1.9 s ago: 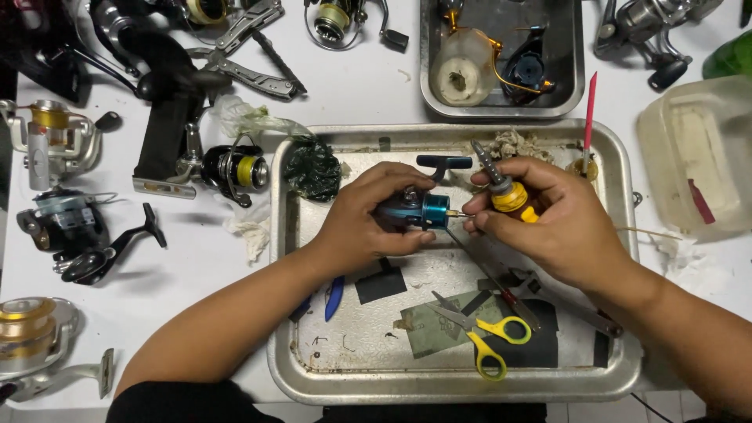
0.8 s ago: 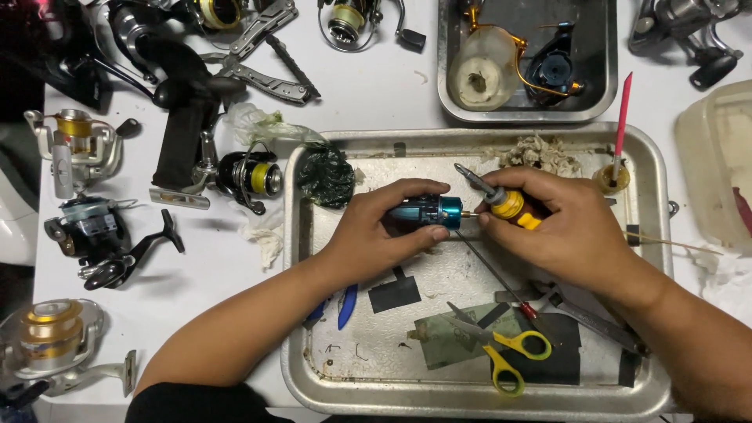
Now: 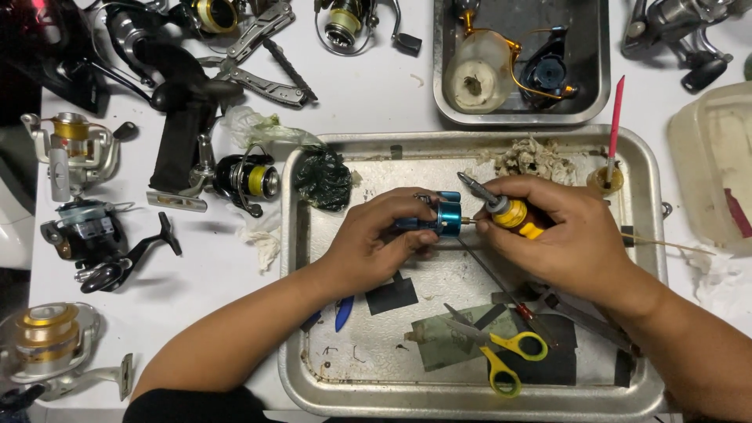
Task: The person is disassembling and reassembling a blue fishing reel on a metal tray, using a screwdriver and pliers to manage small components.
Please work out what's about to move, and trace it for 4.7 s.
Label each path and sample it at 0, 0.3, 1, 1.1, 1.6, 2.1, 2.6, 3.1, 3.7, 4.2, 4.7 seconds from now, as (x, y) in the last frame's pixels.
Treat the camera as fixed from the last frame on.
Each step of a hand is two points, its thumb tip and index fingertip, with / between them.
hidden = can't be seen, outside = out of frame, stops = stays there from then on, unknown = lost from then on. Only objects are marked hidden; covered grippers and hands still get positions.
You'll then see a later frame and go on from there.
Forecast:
blue fishing reel body: (432, 219) (431, 220) (405, 212) (397, 204) (424, 222) (421, 215) (420, 214) (421, 207) (429, 211) (425, 214) (435, 230)
stubby yellow and brown screwdriver: (508, 213) (510, 219) (496, 234) (510, 229) (512, 206) (510, 216) (524, 203) (513, 200) (521, 203) (528, 212) (540, 201)
left hand: (430, 238)/(432, 216) (427, 238)/(432, 213) (414, 217)/(406, 184) (397, 198)/(394, 173) (436, 255)/(417, 189) (433, 243)/(372, 154) (431, 240)/(364, 158) (433, 236)/(379, 138) (440, 246)/(436, 164) (434, 236)/(430, 182) (436, 242)/(406, 224)
right hand: (482, 226)/(486, 191) (482, 231)/(487, 199) (461, 255)/(466, 211) (478, 247)/(481, 206) (485, 230)/(488, 193) (481, 236)/(489, 199) (493, 216)/(505, 180) (487, 215)/(494, 181) (495, 218)/(505, 183) (501, 227)/(518, 188) (504, 218)/(523, 180)

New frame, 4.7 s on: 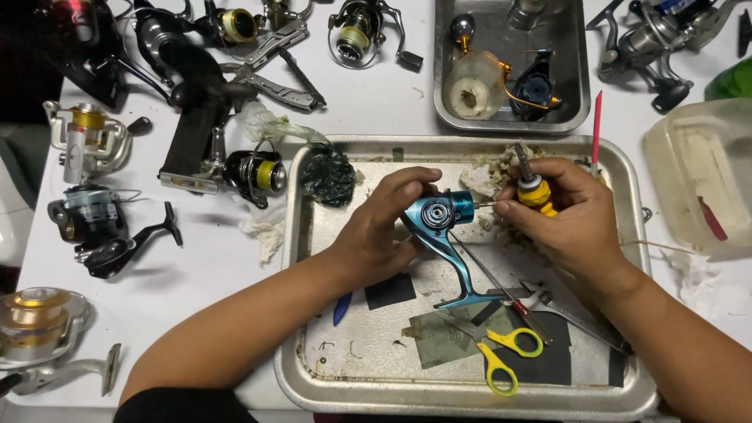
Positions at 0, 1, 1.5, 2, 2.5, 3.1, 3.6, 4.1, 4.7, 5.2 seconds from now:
blue fishing reel body: (437, 216) (438, 220) (437, 220) (441, 219) (442, 208) (429, 214) (408, 201) (410, 201) stops
stubby yellow and brown screwdriver: (533, 193) (532, 192) (532, 194) (535, 195) (543, 193) (521, 204) (541, 214) (501, 234) (496, 239) (495, 243)
left hand: (437, 230)/(415, 192) (421, 229)/(408, 196) (423, 226)/(411, 193) (402, 228)/(454, 183) (440, 211)/(447, 145) (452, 214)/(466, 185) (423, 182)/(435, 197) (425, 178)/(434, 194) (426, 182)/(438, 197) (427, 188)/(439, 202)
right hand: (501, 210)/(518, 174) (500, 211)/(514, 175) (499, 214)/(514, 179) (501, 215)/(520, 177) (506, 208)/(524, 170) (496, 219)/(508, 182) (522, 237)/(520, 198) (485, 255)/(483, 217) (482, 259)/(479, 216) (484, 262)/(479, 221)

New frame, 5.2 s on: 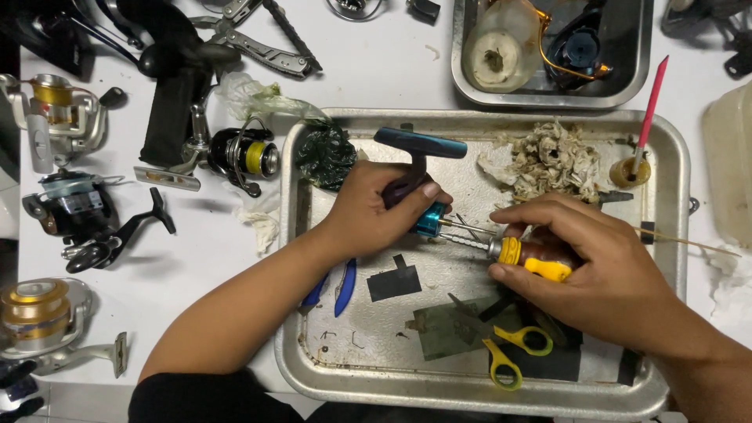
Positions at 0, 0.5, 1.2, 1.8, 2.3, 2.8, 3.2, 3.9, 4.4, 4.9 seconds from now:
blue fishing reel body: (418, 204) (419, 217) (414, 229) (413, 230) (408, 227) (404, 223) (411, 238) (405, 234) (402, 231) (390, 223)
stubby yellow and brown screwdriver: (511, 251) (512, 256) (506, 274) (502, 286) (498, 280) (502, 281) (507, 277) (493, 282) (496, 283) (548, 263)
left hand: (436, 187)/(449, 199) (425, 217)/(443, 205) (419, 238)/(427, 231) (420, 236)/(435, 222) (413, 222)/(423, 219) (404, 225)/(423, 201) (413, 245)/(419, 236) (408, 239)/(417, 228) (402, 232)/(415, 214) (361, 178)/(381, 208)
right hand: (497, 272)/(495, 224) (493, 266)/(479, 243) (479, 281)/(470, 252) (480, 286)/(466, 261) (491, 301)/(459, 284) (490, 288)/(481, 262) (480, 292)/(454, 262) (473, 284)/(452, 254) (471, 285)/(451, 250) (516, 274)/(509, 215)

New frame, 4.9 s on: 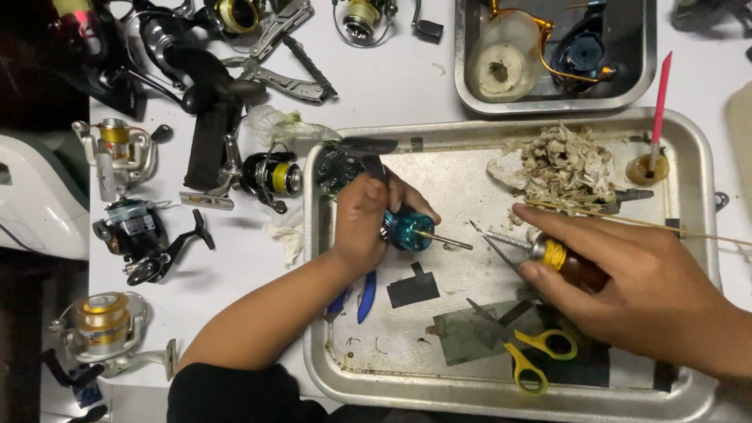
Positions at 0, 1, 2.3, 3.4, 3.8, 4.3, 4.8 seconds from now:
blue fishing reel body: (403, 224) (420, 176) (489, 201) (514, 213) (519, 213) (519, 213) (512, 214)
stubby yellow and brown screwdriver: (555, 255) (538, 290) (547, 299) stops
left hand: (373, 184)/(395, 211) (424, 181)/(424, 146) (492, 244)/(486, 152) (468, 210)/(496, 175) (471, 216)/(500, 177) (473, 217)/(493, 197) (471, 211)/(497, 166)
right hand: (528, 268)/(518, 211) (532, 309)/(528, 269) (512, 252)/(515, 197) (581, 177)/(557, 136) (571, 172)/(546, 134) (557, 172)/(518, 144) (566, 172)/(556, 118)

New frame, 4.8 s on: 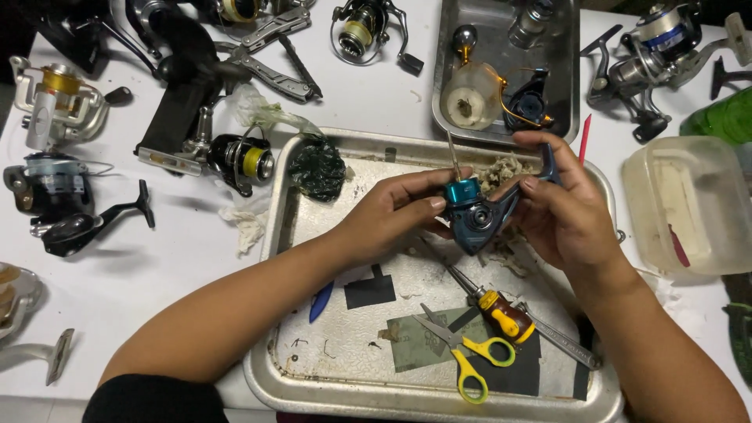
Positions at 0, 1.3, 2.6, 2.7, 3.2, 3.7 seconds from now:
blue fishing reel body: (477, 215) (449, 211) (400, 161) (398, 159) (404, 185) (404, 188)
clump of dirty crumpled tissue: (499, 179) (499, 179) (517, 199) (514, 200) stops
left hand: (446, 205)/(468, 172) (460, 242)/(465, 197) (425, 189)/(401, 110) (423, 187)/(399, 109) (442, 209)/(412, 147) (441, 210)/(422, 152)
right hand: (524, 182)/(516, 140) (501, 207)/(504, 187) (549, 171)/(548, 175) (539, 181)/(540, 180) (545, 228)/(550, 216) (487, 321)/(498, 303)

